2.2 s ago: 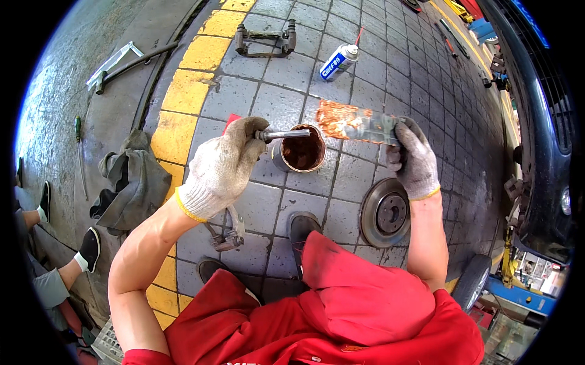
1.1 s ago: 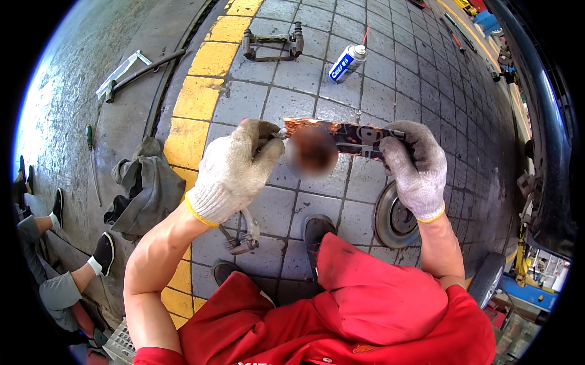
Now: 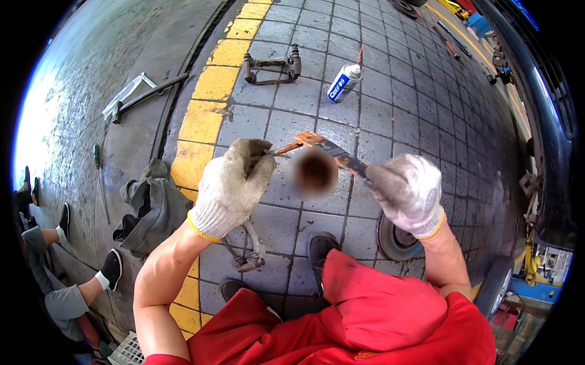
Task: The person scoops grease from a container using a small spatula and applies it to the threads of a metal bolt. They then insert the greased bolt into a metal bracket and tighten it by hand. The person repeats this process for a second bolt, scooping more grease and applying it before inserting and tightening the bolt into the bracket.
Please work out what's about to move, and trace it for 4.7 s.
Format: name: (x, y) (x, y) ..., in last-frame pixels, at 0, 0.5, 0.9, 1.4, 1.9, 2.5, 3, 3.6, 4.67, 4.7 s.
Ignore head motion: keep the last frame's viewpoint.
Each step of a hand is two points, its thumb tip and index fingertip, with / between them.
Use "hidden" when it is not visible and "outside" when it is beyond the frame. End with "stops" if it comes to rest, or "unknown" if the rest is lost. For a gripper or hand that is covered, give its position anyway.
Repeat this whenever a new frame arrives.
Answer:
metal guide pin bolt: (284, 150) (279, 147) (285, 144) (291, 153) (290, 163) (291, 152) (290, 152) (291, 148) (286, 149) (285, 150)
flat dark grease spatula: (338, 154) (343, 157) (344, 143) (339, 146) (331, 153) (328, 151) (325, 152) stops
left hand: (269, 160)/(262, 151) (268, 162)/(260, 142) (261, 159)/(257, 136) (264, 163)/(267, 142) (263, 156)/(269, 153) (265, 169)/(269, 145) (266, 166)/(264, 140) (265, 160)/(258, 143) (263, 169)/(256, 148) (264, 168)/(257, 149)
right hand: (372, 191)/(366, 173) (384, 164)/(388, 155) (390, 137)/(384, 136) (383, 141)/(376, 141) (377, 143)/(371, 138) (371, 145)/(365, 145) stops

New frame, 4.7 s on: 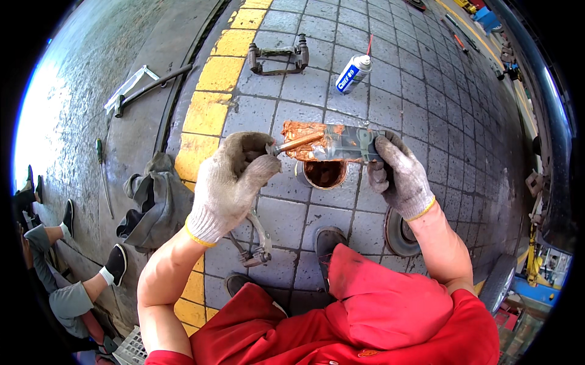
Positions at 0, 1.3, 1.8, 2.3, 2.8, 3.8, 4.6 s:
metal guide pin bolt: (295, 143) (293, 148) (284, 153) (278, 152) (277, 147) (282, 160) (288, 158)
flat dark grease spatula: (334, 142) (327, 144) (339, 137) (345, 140) (349, 127) (339, 142) (347, 141)
left hand: (273, 163)/(265, 142) (263, 168)/(262, 149) (256, 166)/(253, 145) (246, 150)/(252, 146) (248, 152)/(250, 141) (250, 187)/(263, 172) (262, 182)/(264, 163)
right hand: (379, 141)/(375, 140) (375, 140)/(368, 140) (387, 134)/(381, 129) (397, 140)/(392, 131) (394, 132)/(386, 126) (386, 139)/(379, 136) (406, 132)/(398, 126)

